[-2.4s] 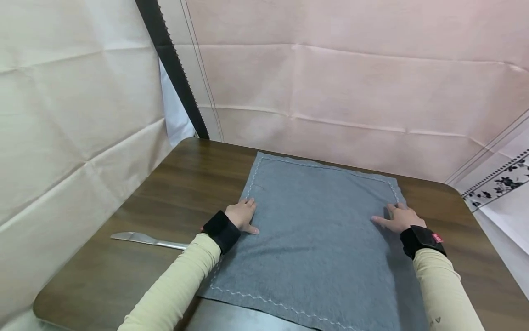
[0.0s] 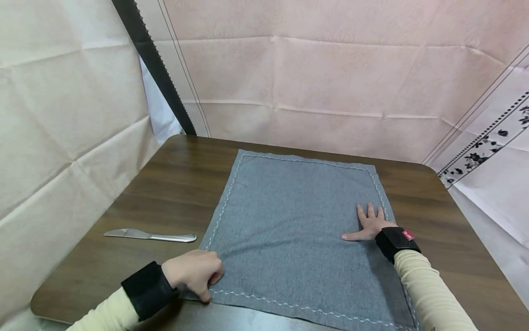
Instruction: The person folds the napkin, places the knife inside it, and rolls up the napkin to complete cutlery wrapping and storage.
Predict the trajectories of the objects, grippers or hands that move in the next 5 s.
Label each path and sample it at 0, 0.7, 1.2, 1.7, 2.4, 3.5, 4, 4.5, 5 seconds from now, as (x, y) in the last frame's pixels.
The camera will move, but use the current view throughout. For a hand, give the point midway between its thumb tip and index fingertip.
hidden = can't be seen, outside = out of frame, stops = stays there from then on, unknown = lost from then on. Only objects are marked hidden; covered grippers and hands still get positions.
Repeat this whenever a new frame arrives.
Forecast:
gray cloth napkin with white stitching: (300, 230) (302, 231) (312, 219) (318, 221) (308, 228) (327, 218) (331, 217) (335, 211) (338, 209)
left hand: (207, 292) (232, 250) (263, 229) (267, 224) (269, 244) (286, 244) (293, 242) unknown
right hand: (350, 223) (345, 223) (262, 241) (272, 223) (315, 207) (344, 186) (353, 187) (360, 184) (363, 181)

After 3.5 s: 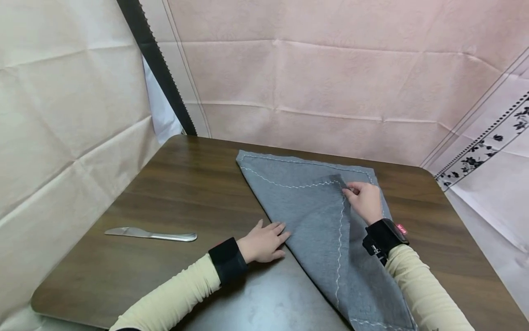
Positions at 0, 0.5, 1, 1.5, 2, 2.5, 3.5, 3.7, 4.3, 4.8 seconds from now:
gray cloth napkin with white stitching: (326, 219) (330, 217) (334, 212) (337, 210) (343, 206) (344, 203) (344, 208) (343, 208) (336, 203) (316, 201)
right hand: (343, 187) (352, 188) (359, 186) (362, 183) (370, 174) (378, 170) (366, 206) (354, 234) (351, 240) (347, 237)

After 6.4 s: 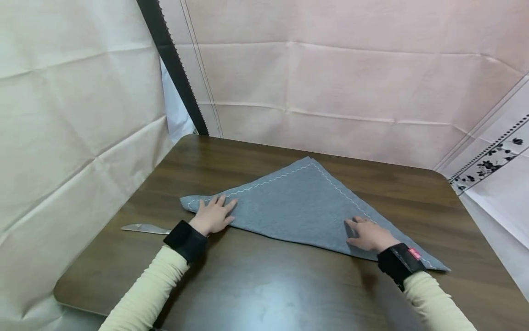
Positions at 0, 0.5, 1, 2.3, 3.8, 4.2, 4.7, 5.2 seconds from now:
left hand: (235, 210) (227, 221) (226, 220) (188, 208) (215, 225) (203, 224) (160, 227) (159, 233)
right hand: (346, 232) (357, 243) (382, 252) (429, 260) (376, 264) stops

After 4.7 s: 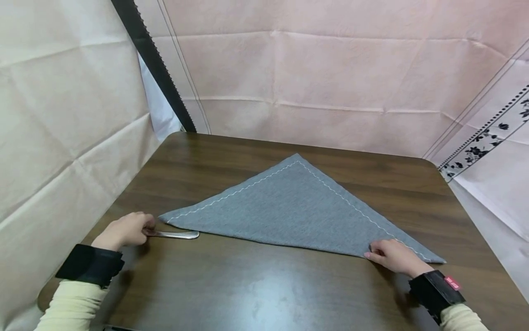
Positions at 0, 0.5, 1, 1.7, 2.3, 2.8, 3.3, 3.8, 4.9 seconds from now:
silver table knife: (153, 233) (154, 237) (152, 239) (159, 235) (196, 222) (227, 219) (250, 215) (273, 214) (292, 228)
left hand: (146, 232) (145, 237) (141, 234) (162, 239) (198, 230) (230, 226) (251, 221) (271, 220) (292, 233)

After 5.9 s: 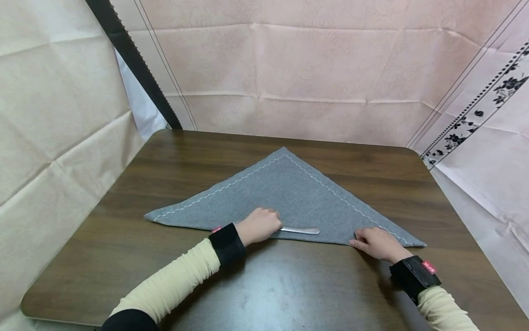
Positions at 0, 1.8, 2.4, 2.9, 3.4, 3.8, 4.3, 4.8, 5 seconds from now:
silver table knife: (281, 228) (263, 230) stops
left hand: (275, 228) (274, 227) (275, 227) (273, 228) (310, 222) (351, 214) (351, 214) (345, 208) (343, 206)
right hand: (354, 244) (414, 244) (408, 236) (396, 219) (375, 215) (363, 220) (359, 223) (362, 229) (362, 230)

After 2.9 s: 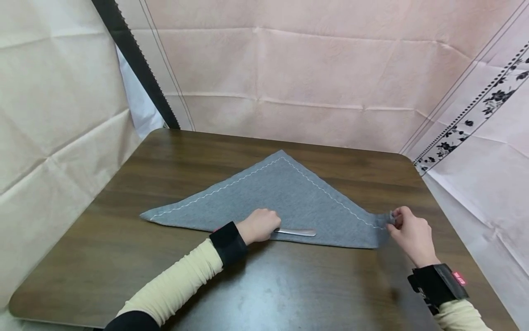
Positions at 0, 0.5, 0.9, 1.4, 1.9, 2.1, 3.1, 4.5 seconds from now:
gray cloth napkin with white stitching: (281, 203) (276, 200) (276, 201) (277, 202) (277, 201) (277, 201) (273, 197) (267, 201)
left hand: (271, 229) (307, 223) (347, 216) (347, 216) (342, 210) (340, 209) (319, 198) (293, 192)
right hand: (390, 222) (370, 217) (359, 223) (354, 225) (357, 231) (358, 232) (345, 229) (326, 228)

